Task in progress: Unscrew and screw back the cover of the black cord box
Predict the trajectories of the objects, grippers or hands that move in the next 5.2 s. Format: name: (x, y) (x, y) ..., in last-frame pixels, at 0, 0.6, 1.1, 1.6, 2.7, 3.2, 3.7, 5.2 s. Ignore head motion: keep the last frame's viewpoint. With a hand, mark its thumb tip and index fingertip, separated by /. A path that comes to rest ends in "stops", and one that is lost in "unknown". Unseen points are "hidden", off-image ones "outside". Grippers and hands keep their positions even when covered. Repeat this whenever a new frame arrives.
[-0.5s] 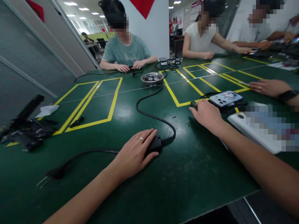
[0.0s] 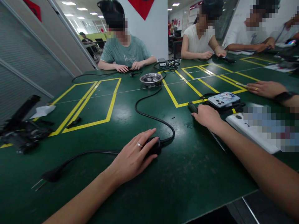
green-handled screwdriver: (206, 124) (202, 106) (209, 94) (196, 108) (195, 110) (194, 111) (193, 110) (191, 109)
left hand: (154, 155)/(158, 139) (150, 156)/(158, 148) (150, 155)/(159, 148) (151, 155)/(159, 148) (153, 152)/(158, 140) (154, 152)/(159, 139) (154, 152)/(157, 141) (154, 153)/(157, 140)
right hand: (193, 114)/(198, 113) (202, 88)/(198, 95) (206, 90)/(211, 84) (198, 98)/(199, 99) (196, 101)/(195, 103) (196, 101)/(195, 104) (194, 101)/(193, 102) (201, 99)/(193, 101)

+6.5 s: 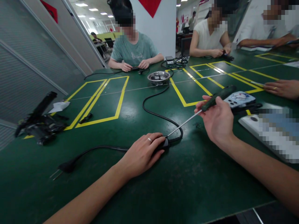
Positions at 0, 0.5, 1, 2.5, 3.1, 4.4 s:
green-handled screwdriver: (202, 110) (201, 107) (203, 108) (235, 94) (204, 107) (188, 118)
small black screw: hidden hidden (197, 126) (198, 126) (164, 131) (150, 145)
left hand: (162, 151)/(166, 140) (162, 152)/(166, 140) (161, 151)/(166, 140) (158, 153)/(160, 136) (154, 152)/(153, 134) (156, 154)/(156, 136)
right hand: (218, 96)/(206, 98) (214, 96)/(208, 101) (221, 96)/(208, 97) (244, 80)/(244, 78) (222, 91)/(212, 97) (201, 105)/(193, 112)

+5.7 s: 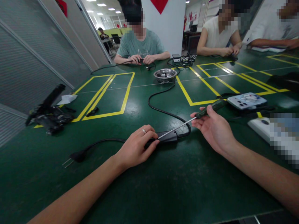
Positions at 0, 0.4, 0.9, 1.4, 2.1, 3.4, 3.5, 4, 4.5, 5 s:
green-handled screwdriver: (195, 117) (197, 116) (197, 117) (198, 117) (200, 116) (200, 117) (199, 116) (200, 118) (202, 119) (199, 116)
left hand: (156, 143)/(158, 140) (156, 142)/(157, 142) (156, 142)/(157, 143) (157, 141)/(158, 142) (157, 143)/(159, 139) (159, 148)/(162, 133) stops
right hand: (209, 106)/(202, 109) (212, 104)/(205, 107) (213, 104)/(206, 107) (214, 104)/(206, 107) (215, 103)/(208, 108) (216, 109)/(209, 99) (213, 108)/(206, 101) (212, 107)/(206, 99) (210, 107)/(205, 112) (210, 110)/(205, 102)

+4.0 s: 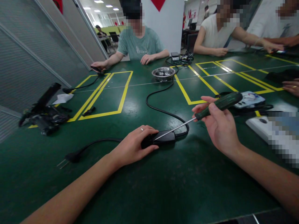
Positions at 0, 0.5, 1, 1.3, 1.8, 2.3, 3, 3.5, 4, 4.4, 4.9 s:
green-handled screwdriver: (197, 117) (200, 118) (196, 115) (199, 118) (197, 115) (199, 117) (196, 113) (207, 123) (204, 125) (206, 133) (209, 135)
black cord box cover: (162, 136) (162, 136) (162, 137) (161, 136) (162, 136) (162, 136) (162, 136) (163, 137) (133, 119) (108, 116) (107, 111)
black cord box base shell: (163, 143) (163, 143) (163, 143) (162, 143) (163, 143) (163, 143) (163, 143) (164, 144) (135, 124) (110, 120) (110, 120)
black power cord with circuit board: (177, 135) (177, 134) (176, 135) (176, 135) (176, 135) (176, 135) (177, 136) (178, 137) (145, 113) (117, 111) (109, 112)
left hand: (156, 148)/(159, 133) (156, 147)/(159, 133) (156, 147)/(160, 134) (156, 147)/(159, 133) (156, 147)/(160, 134) (156, 148)/(159, 134) (156, 147)/(160, 134) (163, 149)/(166, 131) (135, 130)/(137, 114) (110, 120)/(108, 111) (114, 116)/(109, 108)
right hand: (210, 106)/(204, 98) (208, 106)/(203, 111) (207, 109)/(202, 100) (205, 107)/(201, 111) (207, 112)/(201, 101) (203, 109)/(203, 114) (203, 105)/(202, 108) (200, 102)/(198, 103) (194, 116)/(195, 113) (195, 117)/(198, 114) (195, 112)/(200, 108)

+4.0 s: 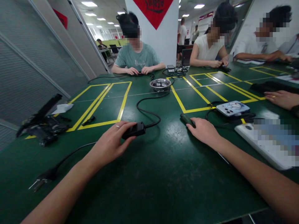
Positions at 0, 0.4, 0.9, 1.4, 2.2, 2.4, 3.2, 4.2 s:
green-handled screwdriver: (199, 133) (200, 140) (203, 142) (208, 133) stops
black cord box cover: (133, 129) (109, 126) (108, 121) (160, 150) (196, 121) (199, 119) (189, 122) (189, 122)
black cord box base shell: (135, 134) (111, 130) (112, 130) (112, 130) (112, 130) (112, 130) (108, 131) (162, 155)
black power cord with circuit board: (146, 126) (120, 122) (116, 125) (116, 125) (108, 128) (104, 127) (94, 120) (136, 132)
left hand: (135, 138)/(137, 124) (111, 130)/(109, 121) (115, 125)/(110, 118) (164, 165)/(162, 147) (112, 130)/(110, 125) (111, 128)/(107, 124) (103, 121)/(93, 117) (141, 135)/(135, 129)
right hand: (188, 124)/(190, 121) (189, 125)/(192, 122) (189, 120)/(194, 117) (168, 158)/(163, 143) (203, 111)/(191, 115) (204, 109)/(193, 110) (114, 137)/(112, 128) (169, 165)/(163, 161)

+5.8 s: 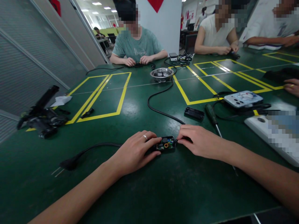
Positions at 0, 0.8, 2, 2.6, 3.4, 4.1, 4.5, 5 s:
black cord box cover: (194, 114) (194, 114) (192, 117) (197, 106) (176, 129) (180, 132) (183, 135) (164, 139)
black power cord with circuit board: (164, 144) (163, 144) (162, 144) (163, 144) (163, 144) (163, 144) (162, 144) (150, 146)
left hand: (158, 153)/(162, 141) (145, 147)/(147, 145) stops
right hand: (180, 141)/(179, 143) (182, 133)/(180, 131) (196, 122)/(191, 113) (196, 110)/(199, 96) (182, 137)/(176, 118) (182, 140)/(173, 121) (177, 145)/(168, 120) (171, 148)/(162, 135)

